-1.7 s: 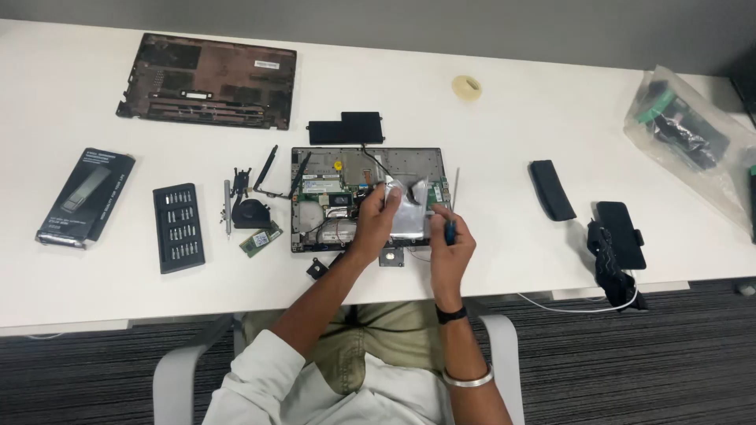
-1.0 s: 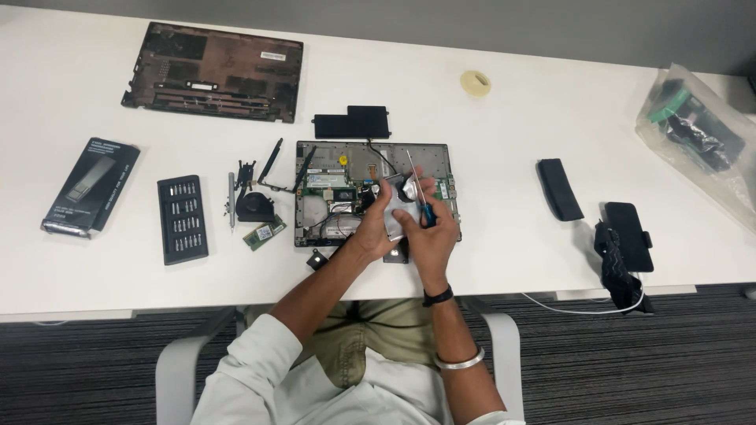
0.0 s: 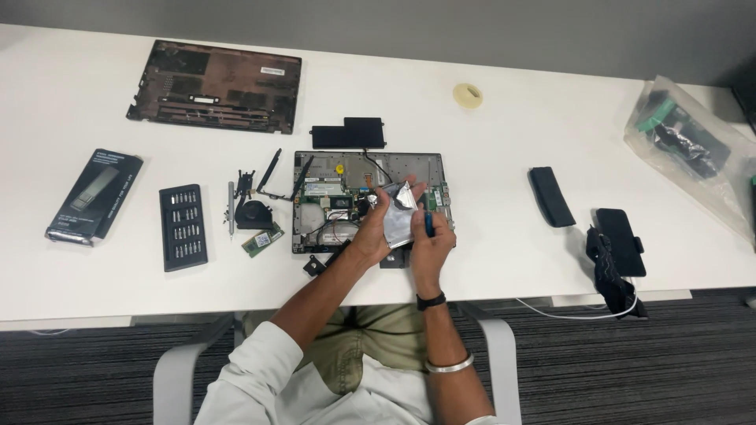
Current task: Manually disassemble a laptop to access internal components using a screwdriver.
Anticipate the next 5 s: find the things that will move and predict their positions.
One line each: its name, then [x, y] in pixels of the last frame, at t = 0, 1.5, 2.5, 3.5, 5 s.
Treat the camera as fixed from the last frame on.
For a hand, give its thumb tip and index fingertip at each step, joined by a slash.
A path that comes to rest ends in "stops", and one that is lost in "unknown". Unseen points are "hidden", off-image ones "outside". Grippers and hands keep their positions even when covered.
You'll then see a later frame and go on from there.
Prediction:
blue-handled screwdriver: [428, 213] [432, 214] [429, 199] [450, 201] [449, 200]
SSD with white label and foil back: [402, 214] [405, 205] [455, 217] [428, 209] [421, 203]
black U-shaped drive bracket: [282, 183] [282, 183] [282, 183] [282, 183] [280, 164]
left hand: [378, 187]/[414, 177] [393, 192]/[399, 202] [419, 205]/[405, 180] [409, 193]/[391, 165] [275, 158]/[272, 157]
right hand: [418, 211]/[414, 224] [421, 211]/[424, 198] [440, 210]/[431, 209] [442, 205]/[436, 205] [427, 204]/[435, 201]

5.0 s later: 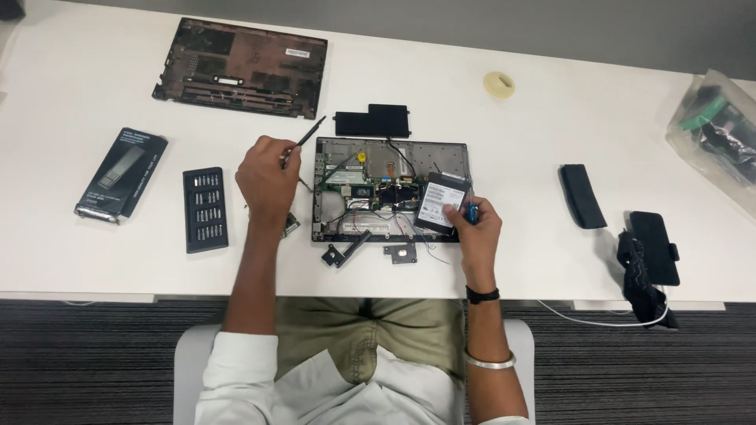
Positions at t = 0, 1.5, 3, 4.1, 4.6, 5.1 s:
blue-handled screwdriver: [471, 203] [527, 234] [478, 274] [478, 265] [478, 262] [481, 257]
black U-shaped drive bracket: [302, 159] [376, 250] [405, 246] [415, 248] stops
left hand: [297, 152]/[294, 151] [397, 238]/[416, 226] [398, 231]/[408, 221] [402, 234]/[414, 222] stops
right hand: [448, 206]/[456, 204] [534, 258]/[524, 254] [449, 260]/[467, 258] [453, 252]/[466, 252] [456, 251]/[464, 246] [460, 249]/[468, 244]

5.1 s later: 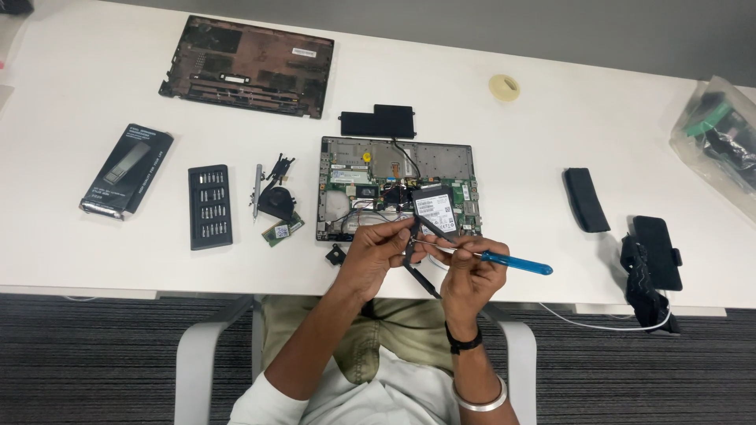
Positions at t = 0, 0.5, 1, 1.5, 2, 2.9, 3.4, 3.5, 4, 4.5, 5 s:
blue-handled screwdriver: [484, 255] [484, 256] [485, 255] [533, 200] [447, 185] [479, 196] [473, 196] [469, 193] [463, 193] stops
SSD with white label and foil back: [435, 211] [435, 211] [435, 211] [435, 211] [429, 219] [440, 186] [427, 197] [423, 199] [418, 202] stops
black U-shaped drive bracket: [419, 246] [420, 245] [420, 246] [378, 217] [366, 208] [390, 211] [394, 213] stops
left hand: [407, 232]/[417, 222] [407, 230]/[418, 220] [408, 230]/[419, 221] [365, 211]/[373, 197] [343, 204]/[350, 191] [368, 211]/[366, 193] [378, 209]/[374, 193] [380, 209]/[376, 194] [383, 211]/[385, 196] [380, 217]/[379, 198] [381, 217]/[381, 195]
right hand: [463, 247]/[471, 242] [462, 246]/[472, 242] [462, 245]/[470, 242] [510, 199]/[509, 197] [424, 214]/[452, 204] [456, 188]/[461, 190] [437, 196]/[450, 189] [436, 197]/[446, 189] [431, 199]/[440, 195] [427, 206]/[434, 199] [426, 203]/[433, 187]

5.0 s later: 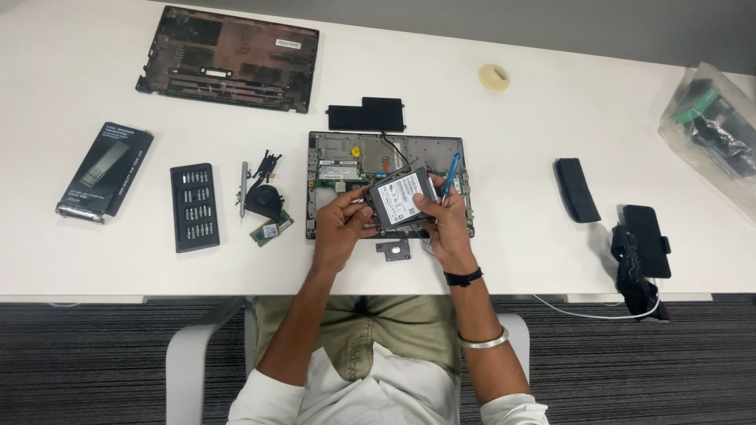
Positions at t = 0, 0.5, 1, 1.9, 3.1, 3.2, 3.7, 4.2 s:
blue-handled screwdriver: [449, 182] [447, 182] [447, 184] [443, 185] [436, 190] [439, 196] stops
SSD with white label and foil back: [404, 198] [401, 197] [402, 198] [401, 201] [401, 215] [401, 219] [404, 220] [407, 221]
black U-shaped drive bracket: [384, 209] [383, 208] [384, 207] [385, 210] [389, 223] [389, 227] [393, 228] [399, 231]
left hand: [369, 209]/[370, 187] [371, 208]/[369, 185] [374, 209]/[367, 174] [379, 218]/[375, 178] [385, 217]/[386, 194] [390, 220]/[393, 192] [398, 217]/[401, 192] [400, 198]/[402, 184]
right hand: [415, 194]/[422, 177] [411, 195]/[422, 177] [412, 194]/[421, 178] [412, 197]/[423, 178] [405, 209]/[421, 181] stops

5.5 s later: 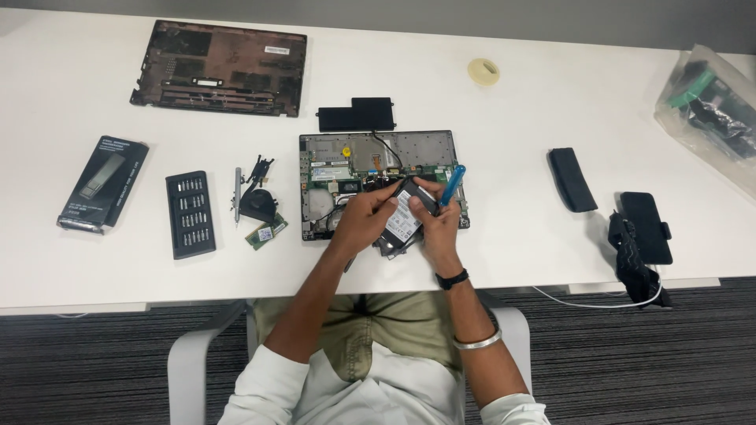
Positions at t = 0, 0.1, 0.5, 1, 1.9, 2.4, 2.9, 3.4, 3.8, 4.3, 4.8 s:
blue-handled screwdriver: [449, 191] [448, 192] [447, 192] [448, 193] [442, 193] [442, 194] [440, 195] [444, 189] [448, 177] stops
left hand: [390, 197]/[396, 178] [393, 203]/[401, 182] [393, 210]/[399, 187] [392, 212]/[392, 193] [394, 217]/[395, 192] [395, 216]/[388, 190] [394, 217]/[394, 196] [397, 215]/[393, 187] [393, 206]/[396, 190] [397, 191]/[402, 178] [401, 196]/[405, 187]

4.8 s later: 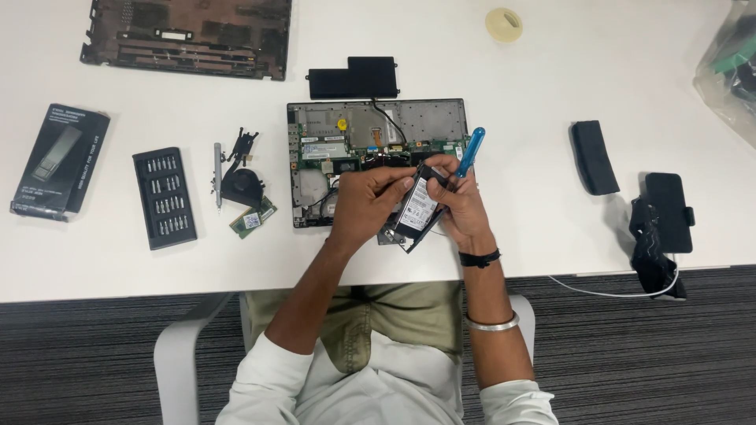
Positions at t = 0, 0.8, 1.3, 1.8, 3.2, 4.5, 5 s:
blue-handled screwdriver: [468, 158] [465, 160] [464, 163] [465, 163] [464, 171] [454, 172] [475, 226]
SSD with white label and foil back: [421, 204] [419, 207] [415, 207] [417, 201] [413, 207] [411, 217] [418, 186]
black U-shaped drive bracket: [415, 221] [413, 223] [409, 222] [409, 211] [406, 217] [404, 227] [418, 199]
left hand: [410, 182]/[414, 169] [408, 186]/[414, 169] [405, 189]/[411, 181] [398, 209]/[406, 181] [387, 219]/[388, 197] [405, 216]/[402, 206] [413, 193]/[410, 191]
right hand: [429, 182]/[430, 163] [424, 183]/[425, 168] [417, 186]/[421, 172] [429, 180]/[429, 159] [430, 182]/[432, 163] [419, 185]/[426, 164] [430, 229]/[445, 214]

